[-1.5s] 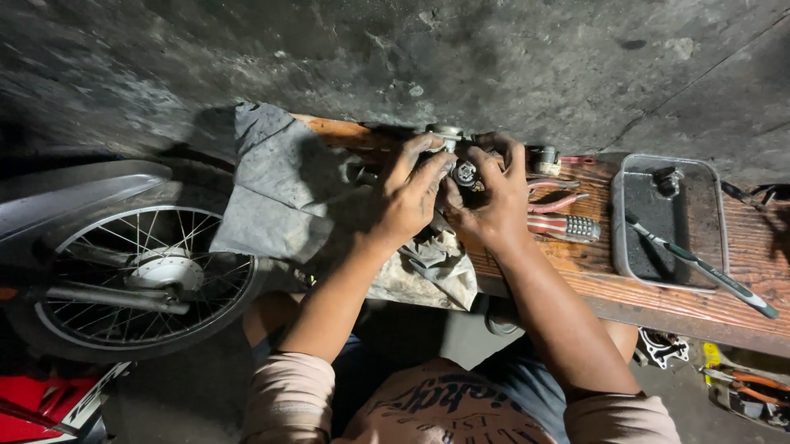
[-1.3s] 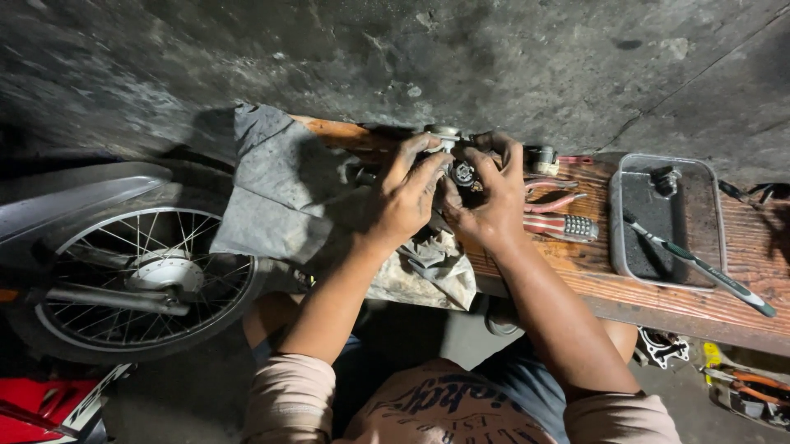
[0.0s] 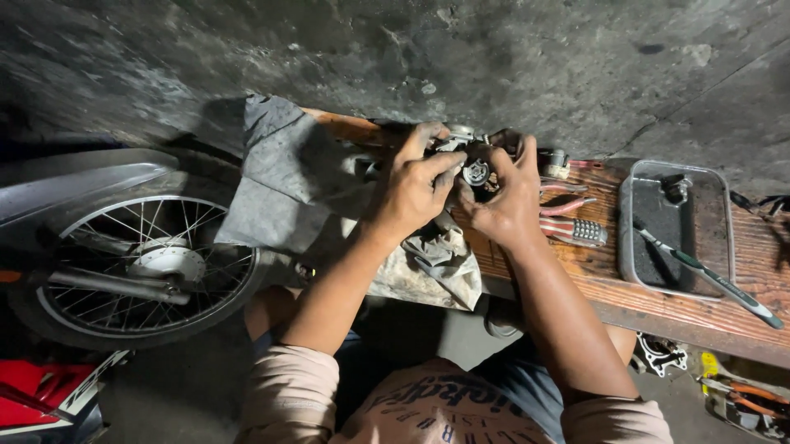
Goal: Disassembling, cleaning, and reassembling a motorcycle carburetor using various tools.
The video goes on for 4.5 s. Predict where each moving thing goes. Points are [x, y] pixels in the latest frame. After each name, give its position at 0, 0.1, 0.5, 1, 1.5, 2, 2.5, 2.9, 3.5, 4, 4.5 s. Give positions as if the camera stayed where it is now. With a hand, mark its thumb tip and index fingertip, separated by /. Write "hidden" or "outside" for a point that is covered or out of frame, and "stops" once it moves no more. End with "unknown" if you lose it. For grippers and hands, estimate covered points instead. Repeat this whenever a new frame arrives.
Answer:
left hand: [456, 168]/[466, 158] [453, 169]/[466, 160] [451, 169]/[460, 163] [448, 158]/[454, 153] [457, 164]/[434, 121] [456, 169]/[437, 134] [469, 168]/[445, 126] [477, 165]/[450, 122] [465, 167]/[446, 129] [463, 163]/[447, 135] [456, 161]/[439, 137]
right hand: [459, 180]/[472, 153] [456, 181]/[470, 155] [449, 182]/[471, 162] [445, 171]/[469, 157] [447, 164]/[464, 153] [446, 173]/[465, 160] [461, 183]/[476, 150] [469, 191]/[481, 157] stops

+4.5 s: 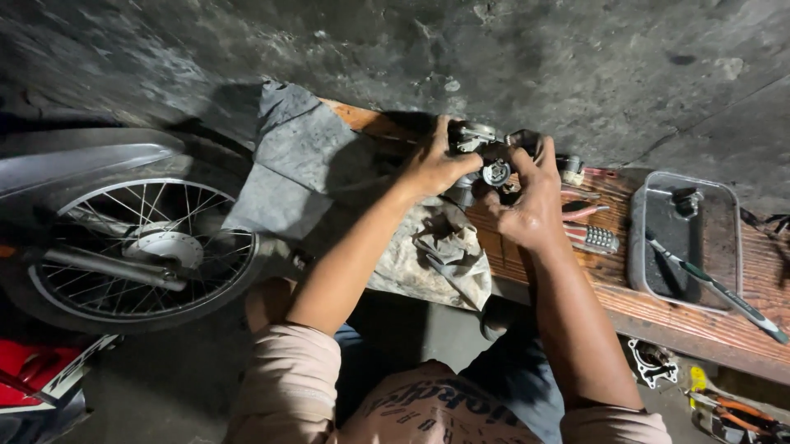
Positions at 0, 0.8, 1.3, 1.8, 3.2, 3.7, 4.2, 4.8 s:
left hand: [474, 162]/[457, 138] [479, 160]/[456, 130] [483, 160]/[448, 113] [486, 163]/[447, 113] [486, 167]/[469, 124] [497, 168]/[475, 127] [489, 168]/[464, 130] [496, 164]/[470, 133]
right hand: [490, 196]/[496, 161] [492, 194]/[496, 158] [593, 170]/[596, 135] [607, 191]/[611, 176] [555, 265]/[548, 250] [537, 169]/[538, 159] [515, 152]/[515, 148] [524, 158]/[530, 153]

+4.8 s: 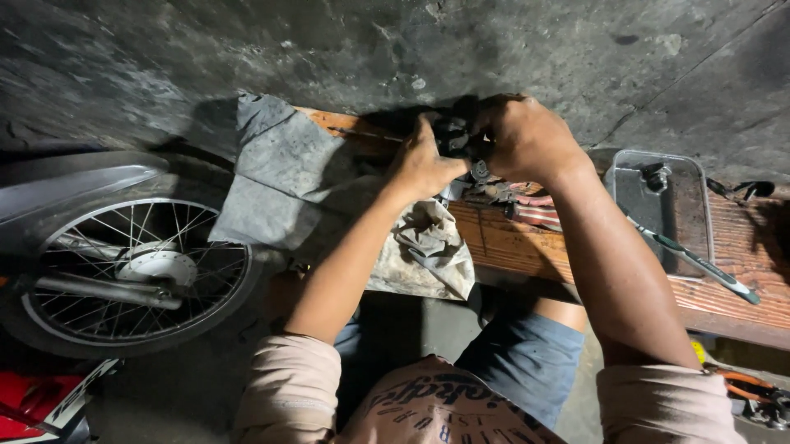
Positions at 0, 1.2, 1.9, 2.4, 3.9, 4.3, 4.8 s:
stars-and-stripes screwdriver: [543, 216] hidden [534, 219] [622, 192] [558, 146] [548, 144] [547, 138]
left hand: [464, 160]/[437, 133] [468, 158]/[445, 124] [470, 163]/[446, 129] [464, 163]/[435, 118] [462, 167]/[417, 115] stops
right hand: [486, 152]/[492, 146] [487, 151]/[485, 150] [542, 246]/[551, 208] [635, 216]/[660, 172] [572, 153]/[632, 116] [561, 151]/[617, 118] [559, 143]/[617, 111]

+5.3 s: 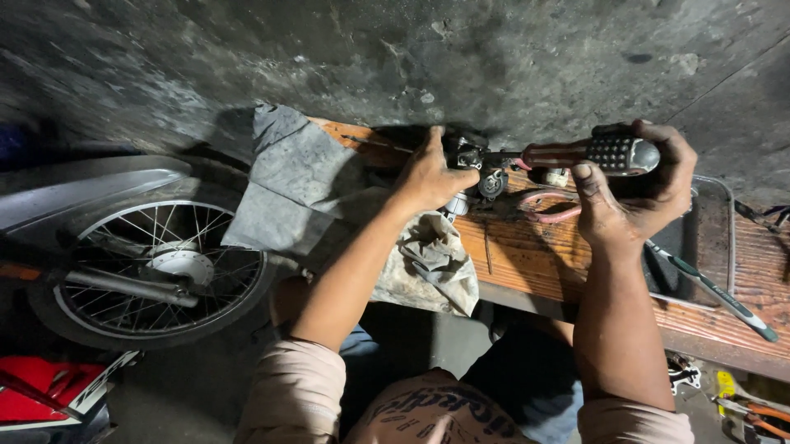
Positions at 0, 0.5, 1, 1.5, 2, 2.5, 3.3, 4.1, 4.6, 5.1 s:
stars-and-stripes screwdriver: [562, 155] [568, 155] [563, 152] [560, 152] [559, 154] [558, 157] [566, 161] [556, 166] [553, 173] [559, 170]
left hand: [473, 177]/[433, 128] [467, 176]/[434, 127] [468, 176]/[435, 127] [468, 175]/[439, 127] [468, 177]/[440, 126] [466, 179]/[438, 129] [468, 178]/[432, 131] [466, 177]/[432, 132] [456, 188]/[429, 136] [449, 189]/[436, 124]
right hand: [581, 161]/[644, 128] [591, 156]/[649, 122] [586, 155]/[640, 122] [583, 153]/[635, 122] [582, 156]/[637, 122] [582, 160]/[634, 128] [588, 168]/[649, 135] [580, 171]/[635, 138] [570, 178]/[630, 147] [565, 172]/[629, 146]

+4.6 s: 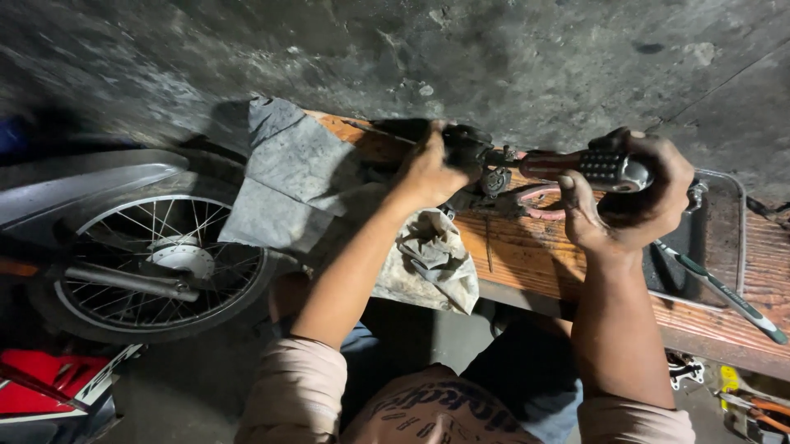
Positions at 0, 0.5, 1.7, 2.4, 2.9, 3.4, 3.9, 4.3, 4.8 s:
stars-and-stripes screwdriver: [555, 166] [562, 163] [577, 151] [584, 151] [565, 166] [573, 159] stops
left hand: [457, 182]/[429, 129] [450, 183]/[437, 116] [476, 171]/[456, 141] [483, 168]/[462, 132] [491, 164]/[465, 129] [455, 180]/[449, 121] [496, 175]/[453, 119] [497, 166]/[440, 118] [501, 164]/[444, 111]
right hand: [573, 171]/[636, 139] [568, 165]/[635, 138] [610, 159]/[694, 105] [585, 149]/[687, 105] [568, 179]/[641, 144] [627, 172]/[684, 112] [622, 171]/[684, 108] [608, 169]/[685, 107] [606, 169]/[682, 106]

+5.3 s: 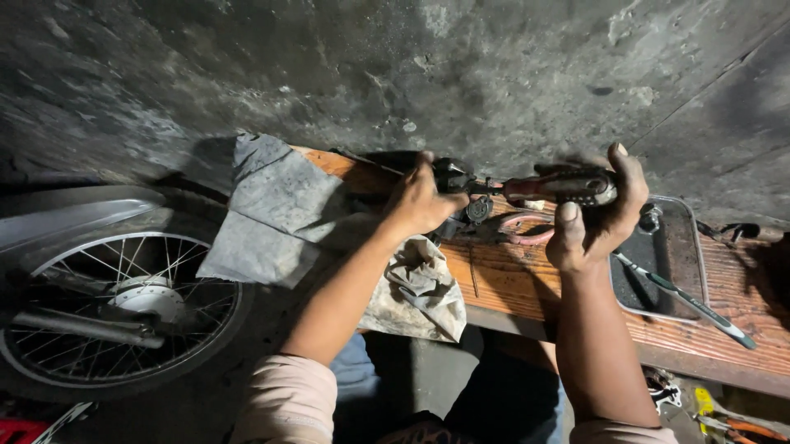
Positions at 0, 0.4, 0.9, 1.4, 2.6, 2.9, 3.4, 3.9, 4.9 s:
metal carburetor: [459, 192] [458, 189] [459, 191] [458, 189] [459, 199] [456, 205] [454, 198] [455, 182] [447, 178]
stars-and-stripes screwdriver: [536, 189] [528, 189] [524, 192] [527, 185] [542, 196] [537, 199] [545, 211] [558, 216] [539, 230]
left hand: [475, 192]/[422, 154] [466, 197]/[442, 165] [469, 197]/[441, 166] [463, 198]/[464, 177] [461, 216]/[442, 165] [450, 217]/[417, 167] [471, 218]/[427, 157] [464, 206]/[429, 159] [457, 201]/[420, 163]
right hand: [570, 204]/[617, 148] [548, 193]/[613, 149] [533, 202]/[595, 162] [535, 192]/[599, 146] [574, 205]/[599, 168] [562, 195]/[593, 167] [573, 219]/[599, 183] [583, 231]/[603, 213] [560, 251]/[582, 233]

